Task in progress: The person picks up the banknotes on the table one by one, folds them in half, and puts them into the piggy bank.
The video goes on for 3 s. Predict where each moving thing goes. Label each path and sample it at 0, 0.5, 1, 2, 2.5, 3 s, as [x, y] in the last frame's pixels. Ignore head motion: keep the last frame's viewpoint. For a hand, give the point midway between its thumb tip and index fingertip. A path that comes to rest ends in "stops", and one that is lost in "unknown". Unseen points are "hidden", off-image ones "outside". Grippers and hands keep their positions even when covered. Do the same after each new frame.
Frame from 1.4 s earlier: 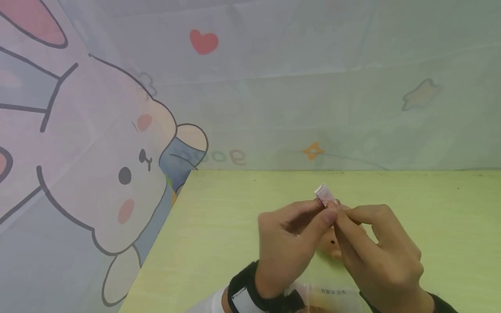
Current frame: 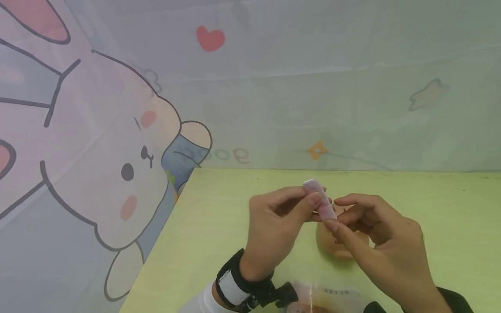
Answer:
pink 100 banknote: [321, 202] [353, 194] [359, 208] hidden hidden hidden
left hand: [324, 197] [343, 201] [340, 214] stops
right hand: [332, 211] [346, 199] [348, 201] [341, 204] [343, 205] unknown

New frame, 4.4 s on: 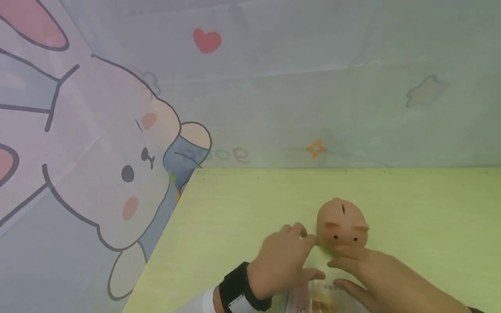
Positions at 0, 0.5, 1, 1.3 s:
tan and white 20 banknote: [321, 297] [328, 297] [330, 283] hidden
left hand: [321, 252] [318, 282] [311, 270] unknown
right hand: [332, 265] [338, 287] [352, 272] unknown

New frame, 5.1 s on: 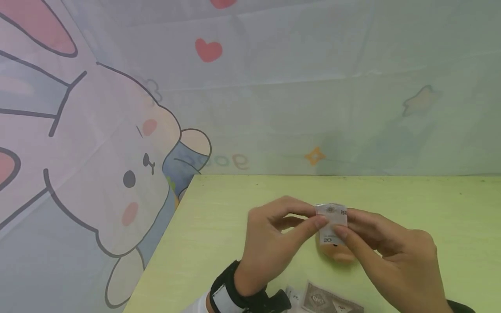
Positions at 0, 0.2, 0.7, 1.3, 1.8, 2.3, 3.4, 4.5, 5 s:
tan and white 20 banknote: [332, 224] [336, 229] [330, 221] [338, 219] [329, 217] [364, 206] hidden hidden hidden
left hand: [323, 210] [328, 218] [323, 212] [334, 220] [330, 214] [335, 207] [340, 216] [340, 216] [337, 212]
right hand: [339, 219] [347, 218] [340, 220] [334, 229] [336, 222] [351, 203] [338, 201] [345, 217] [342, 212]

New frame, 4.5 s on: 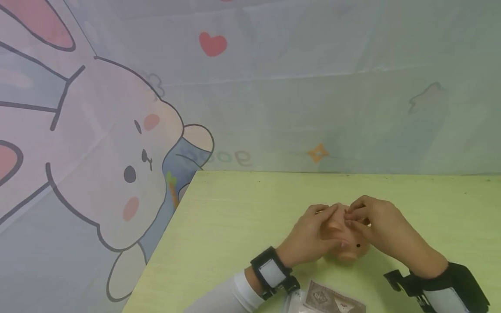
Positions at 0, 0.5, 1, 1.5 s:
left hand: [341, 217] [338, 213] [327, 244] [322, 286]
right hand: [346, 218] [344, 213] [327, 258] [344, 301]

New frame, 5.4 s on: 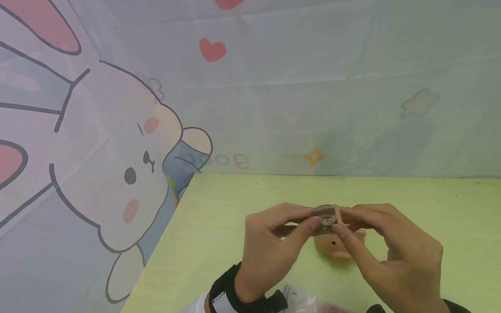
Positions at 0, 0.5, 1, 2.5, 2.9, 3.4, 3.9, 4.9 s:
small brown banknote: [326, 218] [326, 224] [319, 212] [334, 213] [354, 203] [352, 207] hidden hidden
left hand: [323, 214] [325, 219] [322, 217] [333, 217] [332, 208] [333, 218] [335, 219] [330, 214]
right hand: [339, 217] [340, 223] [325, 224] [336, 219] [350, 198] [347, 205] [338, 207] [342, 213]

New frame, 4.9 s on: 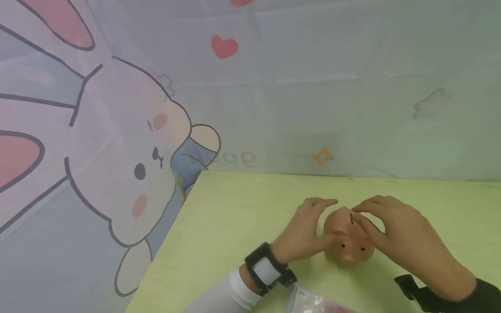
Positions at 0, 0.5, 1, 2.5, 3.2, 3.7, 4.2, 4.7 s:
pink 100 banknote: [323, 304] [323, 304] [335, 308] [349, 223] [345, 227] [350, 217] [348, 213] [354, 226]
left hand: [340, 216] [329, 290] [322, 291] [339, 208] [341, 214] [332, 207] [338, 209] [340, 213]
right hand: [352, 216] [346, 292] [354, 300] [351, 222] [361, 214] [367, 213] [347, 223] [360, 219]

